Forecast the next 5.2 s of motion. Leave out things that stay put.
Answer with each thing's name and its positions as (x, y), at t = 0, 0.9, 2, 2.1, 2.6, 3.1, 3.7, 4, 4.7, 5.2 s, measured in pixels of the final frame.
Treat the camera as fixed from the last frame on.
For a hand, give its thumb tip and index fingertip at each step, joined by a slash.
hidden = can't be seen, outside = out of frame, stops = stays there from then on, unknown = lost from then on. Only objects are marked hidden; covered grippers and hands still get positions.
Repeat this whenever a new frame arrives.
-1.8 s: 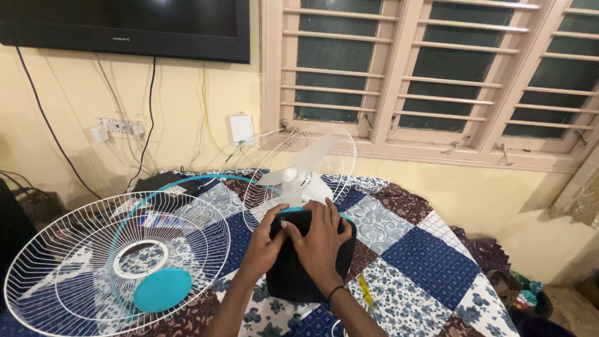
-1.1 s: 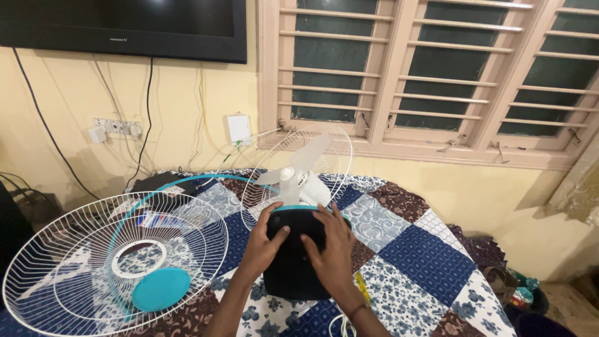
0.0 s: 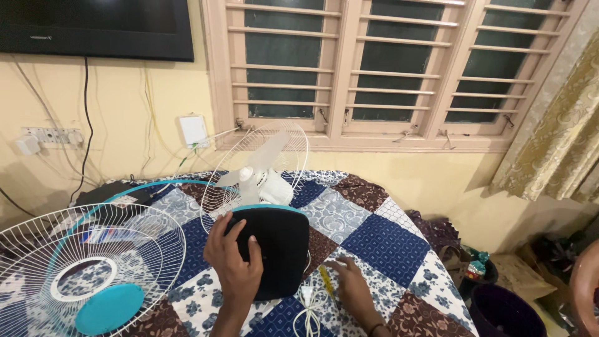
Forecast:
yellow-handled screwdriver: (327, 280) (343, 272) (264, 251) (258, 251) (249, 241) (240, 244) (235, 241) (235, 238) (233, 238) (247, 239)
left hand: (252, 240)/(241, 222) (235, 237)/(214, 222) (237, 223)/(236, 197) (234, 222)/(233, 197) (234, 225)/(234, 198) (233, 223)/(229, 193) stops
right hand: (340, 278)/(326, 264) (355, 278)/(349, 269) (275, 264)/(271, 246) (270, 263)/(264, 245) (257, 247)/(253, 232) (245, 251)/(245, 235) (241, 252)/(240, 233) (241, 252)/(240, 233) (238, 249)/(239, 231) (261, 237)/(248, 239)

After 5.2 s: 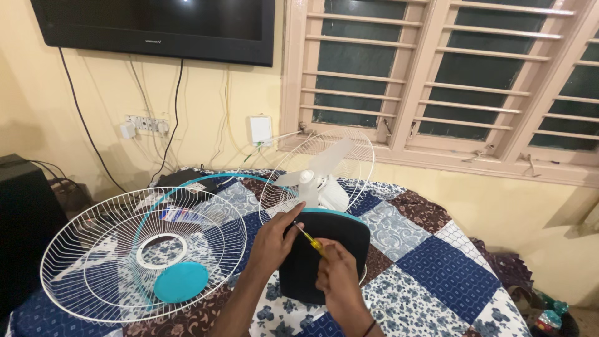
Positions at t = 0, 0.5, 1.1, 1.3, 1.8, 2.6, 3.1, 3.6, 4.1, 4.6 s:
right hand: (328, 245)/(315, 245) (324, 253)/(323, 234) (320, 256)/(316, 235) (319, 256)/(315, 234) (312, 252)/(313, 235) (329, 252)/(329, 240) (315, 256)/(314, 237) (309, 250)/(313, 238) (326, 245)/(315, 256) (315, 256)/(315, 236)

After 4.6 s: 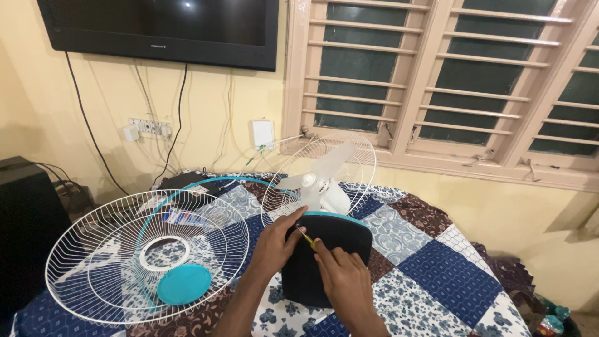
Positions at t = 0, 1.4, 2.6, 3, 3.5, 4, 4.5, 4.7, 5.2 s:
yellow-handled screwdriver: (312, 243) (317, 251) (319, 247) (312, 243) (307, 245) (318, 250) (333, 264) (346, 268) (351, 266)
left hand: (305, 230)/(305, 205) (306, 230)/(306, 206) (297, 228)/(302, 209) (298, 228)/(301, 207) (300, 239)/(300, 209) (298, 234)/(300, 207) (299, 233)/(299, 208) (298, 237)/(291, 207) (304, 237)/(303, 202)
right hand: (318, 260)/(318, 240) (328, 253)/(313, 260) (327, 265)/(325, 243) (326, 262)/(320, 239) (310, 260)/(313, 244) (330, 254)/(315, 258) (346, 268)/(331, 272) (358, 276)/(349, 273) (358, 279)/(361, 266)

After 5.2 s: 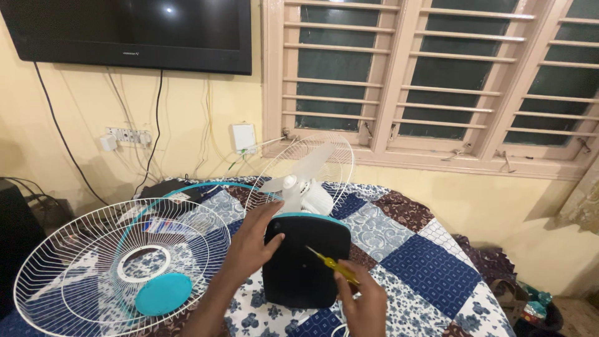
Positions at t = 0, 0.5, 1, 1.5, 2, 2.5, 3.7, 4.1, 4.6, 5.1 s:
yellow-handled screwdriver: (331, 263) (292, 251) (264, 242) (270, 256) (267, 251) (270, 247) (271, 246) (270, 244) (271, 240) (271, 238)
left hand: (282, 237)/(279, 203) (271, 248)/(286, 246) (262, 248)/(271, 247) (265, 255)/(278, 247) (260, 250)/(272, 246) (263, 247)/(275, 243) (265, 249)/(277, 247) (267, 247)/(275, 242) (270, 241)/(267, 235) (270, 251)/(266, 238)
right hand: (338, 275)/(341, 262) (300, 268)/(303, 253) (312, 270)/(312, 256) (299, 217)/(299, 206) stops

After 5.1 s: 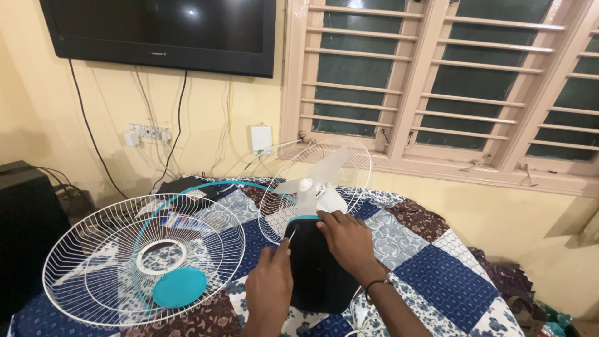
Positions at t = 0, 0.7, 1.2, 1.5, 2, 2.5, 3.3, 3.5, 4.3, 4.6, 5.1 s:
yellow-handled screwdriver: (288, 242) (285, 255) (287, 248) (288, 247) (290, 247) (289, 247) (295, 235) (294, 235) (291, 246) stops
left hand: (286, 254)/(283, 241) (280, 255)/(294, 250) (280, 255)/(289, 245) (283, 252)/(289, 241) (286, 253)/(292, 243) (284, 253)/(295, 245) (295, 252)/(288, 240) (290, 255)/(288, 235) (284, 251)/(295, 245) stops
right hand: (319, 224)/(321, 214) (325, 213)/(324, 208) (313, 225)/(317, 214) stops

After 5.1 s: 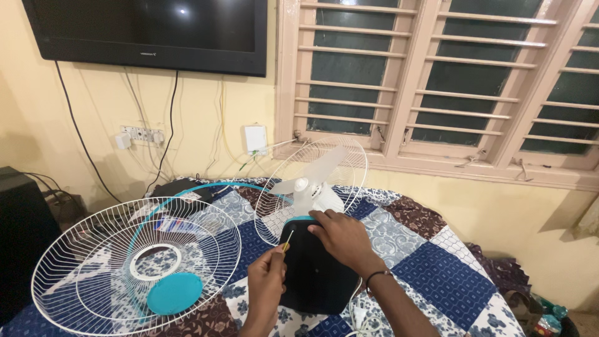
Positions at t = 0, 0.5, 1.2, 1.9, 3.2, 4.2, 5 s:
left hand: (280, 253)/(290, 246) (279, 242)/(285, 247) (279, 258)/(279, 239) (278, 255)/(291, 251) (282, 248)/(292, 251) (288, 249)/(282, 241) (273, 256)/(275, 235)

